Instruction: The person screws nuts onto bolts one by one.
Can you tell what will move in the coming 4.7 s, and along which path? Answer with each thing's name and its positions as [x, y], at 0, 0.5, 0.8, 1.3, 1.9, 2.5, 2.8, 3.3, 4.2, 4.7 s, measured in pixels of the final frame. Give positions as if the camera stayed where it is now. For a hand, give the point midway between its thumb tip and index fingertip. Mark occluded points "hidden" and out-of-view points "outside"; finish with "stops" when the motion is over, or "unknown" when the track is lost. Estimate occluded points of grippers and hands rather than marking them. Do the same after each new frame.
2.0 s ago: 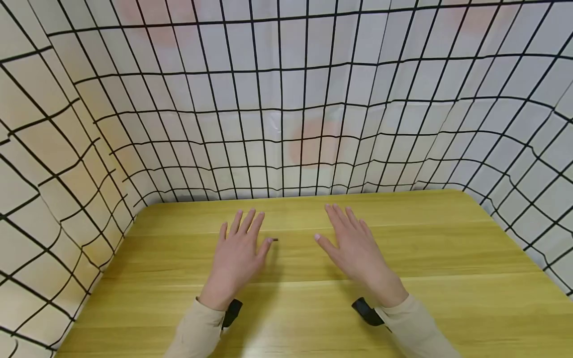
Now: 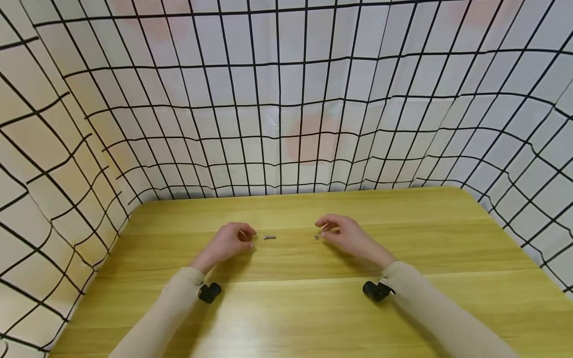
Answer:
small metal bolt: [270, 237] [270, 237] [270, 237] [270, 237] [270, 236] [270, 237] [269, 236] [269, 231] [269, 226] [270, 222]
small metal nut: [316, 237] [316, 237] [316, 237] [316, 237] [317, 236] [317, 237] [316, 237] [316, 236] [314, 231] [312, 225]
left hand: [267, 239] [267, 237] [270, 236] [275, 236] [277, 237] [277, 236] [277, 235] [276, 232] [276, 227] [276, 223]

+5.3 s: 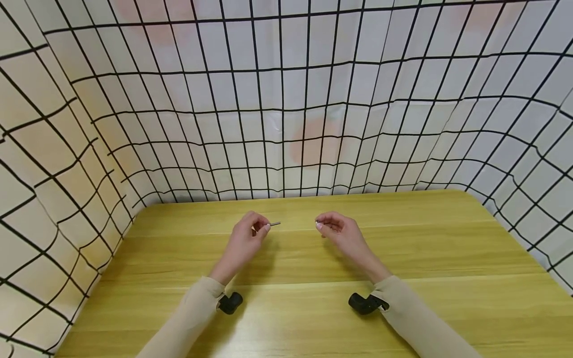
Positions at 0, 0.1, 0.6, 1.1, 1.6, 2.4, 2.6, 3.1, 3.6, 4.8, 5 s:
small metal bolt: [275, 224] [274, 223] [276, 223] [275, 222] [276, 221] [283, 221] [285, 223] [287, 225] stops
small metal nut: [317, 222] [317, 221] [315, 221] [310, 220] [304, 220] [299, 221] [296, 223] stops
left hand: [281, 225] [281, 224] [282, 224] [281, 223] [283, 222] [289, 222] [291, 224] [294, 226] stops
right hand: [327, 222] [327, 221] [324, 221] [320, 220] [315, 221] [309, 222] [307, 223] [305, 224] stops

